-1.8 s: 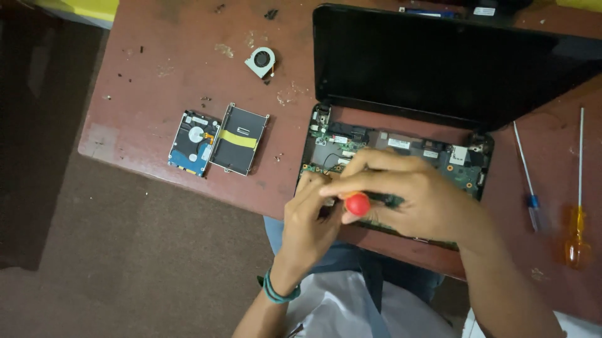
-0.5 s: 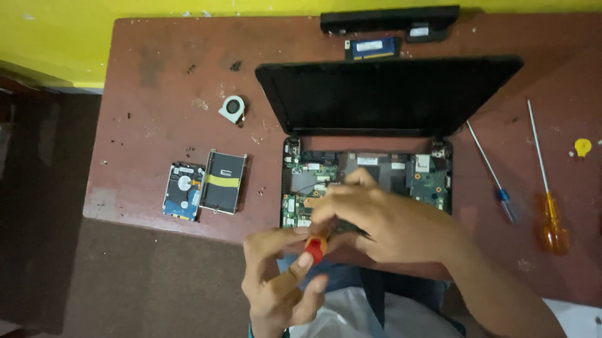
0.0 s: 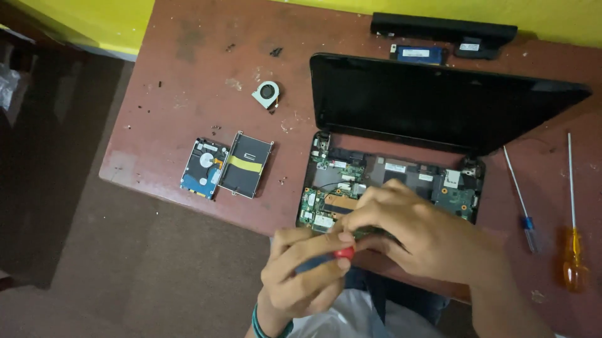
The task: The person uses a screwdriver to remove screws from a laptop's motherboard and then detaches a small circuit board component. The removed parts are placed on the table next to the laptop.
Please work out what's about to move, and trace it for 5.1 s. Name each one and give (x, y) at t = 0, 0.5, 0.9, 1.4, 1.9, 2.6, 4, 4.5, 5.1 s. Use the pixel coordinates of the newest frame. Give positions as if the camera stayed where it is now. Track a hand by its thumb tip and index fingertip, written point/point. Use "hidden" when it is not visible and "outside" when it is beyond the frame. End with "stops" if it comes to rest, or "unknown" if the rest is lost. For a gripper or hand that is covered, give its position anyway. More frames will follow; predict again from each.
orange screwdriver with red cap: (344, 251) (343, 245) (342, 240) (337, 224) (354, 199) (365, 194) (425, 216) (419, 215) (417, 210)
left hand: (340, 264)/(344, 263) (356, 253)/(342, 246) (361, 250)/(339, 243) (353, 258)/(345, 225) (338, 227)/(336, 208) (280, 201)/(277, 199) (365, 247)/(365, 226) stops
right hand: (357, 251)/(344, 236) (348, 268)/(323, 229) (346, 258)/(329, 233) (348, 234)/(338, 220) (359, 209)/(341, 189) (369, 205)/(352, 191) (410, 238)/(411, 217) (404, 234)/(406, 214) (402, 229)/(407, 211)

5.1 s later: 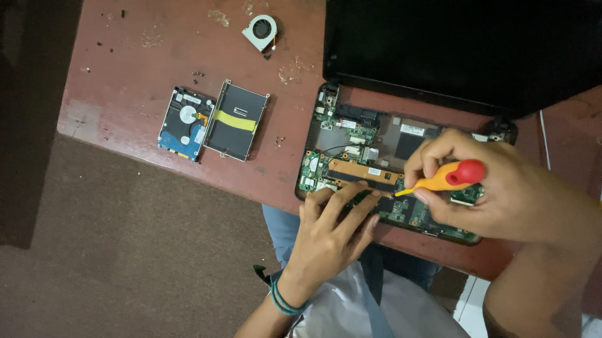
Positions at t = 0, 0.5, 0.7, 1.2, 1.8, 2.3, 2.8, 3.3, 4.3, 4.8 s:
orange screwdriver with red cap: (442, 179) (432, 208) (418, 203) (414, 229) (450, 238) (445, 236) (428, 224) (440, 216) (433, 205) (480, 196)
left hand: (377, 216)/(377, 196) (392, 210)/(390, 175) (389, 205)/(384, 184) (402, 244)/(423, 228) (429, 254)/(447, 246) (421, 243)/(435, 240) (410, 234)/(425, 235) (417, 230)/(426, 209) (424, 245)/(408, 187) (401, 211)/(395, 190)
right hand: (421, 200)/(429, 180) (443, 201)/(399, 204) (419, 222)/(389, 197) (438, 214)/(381, 215) (430, 251)/(395, 235) (425, 233)/(388, 197) (421, 221)/(398, 206) (423, 242)/(388, 182) (420, 225)/(403, 209) (458, 218)/(428, 188)

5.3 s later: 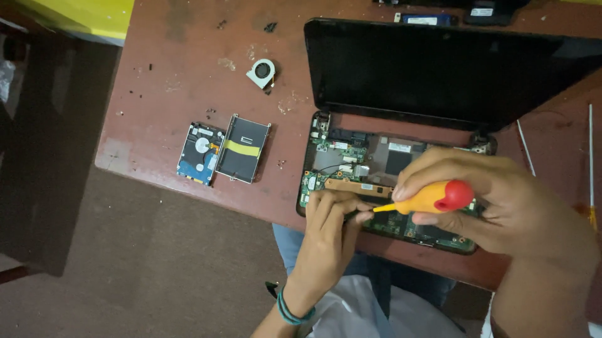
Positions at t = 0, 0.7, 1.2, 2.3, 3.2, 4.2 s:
orange screwdriver with red cap: (426, 199) (431, 175) (425, 172) (519, 225) stops
copper and black heatsink plate: (357, 190) (357, 190) (357, 190) (357, 190) (343, 197) (410, 236)
left hand: (366, 213)/(366, 209) (269, 176)/(275, 166) (266, 172)/(275, 159) (344, 210)/(332, 184) (312, 209)/(310, 200) (379, 261)/(370, 206)
right hand: (417, 226)/(398, 197) (416, 192)/(403, 166) (412, 191)/(401, 165) (475, 220)/(497, 206) (368, 214)/(366, 183) (411, 249)/(411, 215)

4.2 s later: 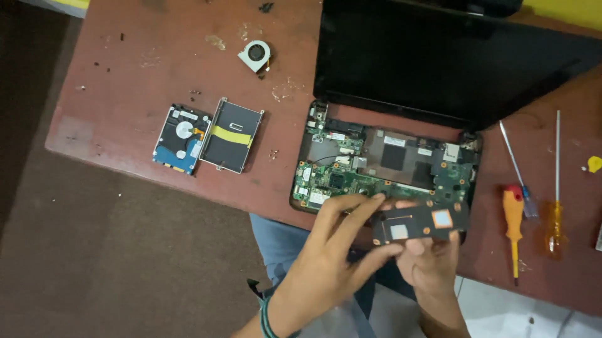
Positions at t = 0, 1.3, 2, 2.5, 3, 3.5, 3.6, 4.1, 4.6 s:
copper and black heatsink plate: (419, 224) (293, 179) (281, 164) (288, 111) (283, 114) (288, 111) stops
left hand: (391, 249)/(381, 194) (286, 221)/(249, 182) (267, 197)/(242, 174) (245, 174)/(230, 168) (246, 177)/(238, 173) (295, 205)/(288, 202) (297, 204)/(288, 206) (301, 205)/(300, 200) (302, 204)/(298, 201)
right hand: (410, 239)/(407, 206) (309, 182)/(291, 161) (298, 156)/(271, 151) (309, 92)/(266, 90) (329, 126)/(272, 118) (340, 205)/(333, 191) (335, 205)/(327, 188) (335, 198)/(331, 194) (329, 192)/(331, 196)

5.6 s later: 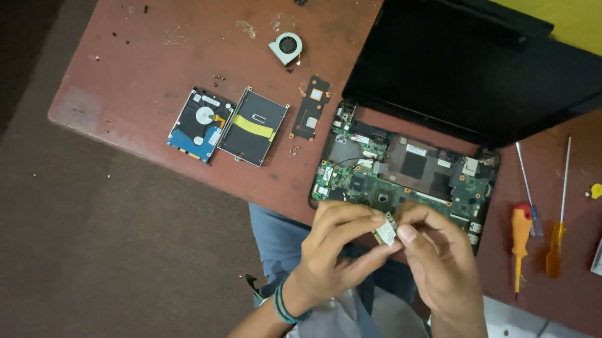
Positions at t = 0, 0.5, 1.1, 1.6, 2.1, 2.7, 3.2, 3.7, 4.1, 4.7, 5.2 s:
small wireless card with white label: (386, 231) (406, 216) (424, 238) (429, 245) (422, 232) (402, 237) (368, 233) (326, 221) (285, 188) (287, 170) (277, 175)
left hand: (396, 243)/(380, 220) (394, 228)/(382, 176) (414, 244)/(419, 218) (418, 249)/(425, 222) (406, 243)/(418, 207) (381, 227)/(408, 214) (344, 248)/(360, 212) (312, 242)/(311, 215) (281, 208)/(268, 186) (286, 186)/(275, 171) (285, 187)/(272, 170)
right hand: (404, 228)/(399, 236) (427, 211)/(422, 221) (426, 255)/(438, 224) (428, 259)/(435, 229) (422, 239)/(430, 213) (396, 242)/(406, 218) (366, 243)/(374, 222) (327, 232)/(318, 208) (295, 203)/(276, 176) (439, 238)/(438, 235) (521, 254)/(531, 248)

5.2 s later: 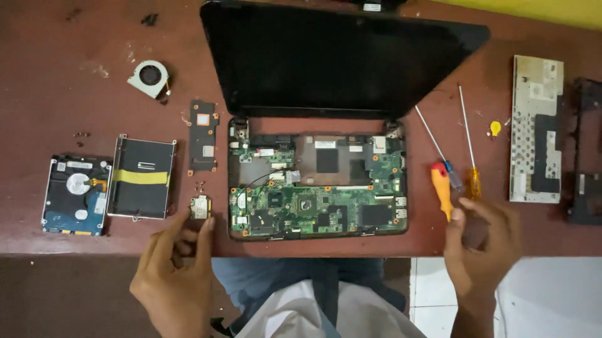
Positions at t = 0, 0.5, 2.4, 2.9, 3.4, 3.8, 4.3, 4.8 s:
orange screwdriver with red cap: (443, 192) (443, 192) (443, 192) (443, 192) (443, 192) (456, 192) (502, 195) (363, 112)
left hand: (208, 221)/(185, 209) (211, 218)/(191, 210) (240, 231)/(225, 215) (232, 229)/(221, 215) (233, 229)/(235, 202) (283, 182)/(269, 170) (277, 179)/(278, 169) (284, 186)/(290, 169)
right hand: (459, 209)/(466, 200) (448, 192)/(462, 188) unknown

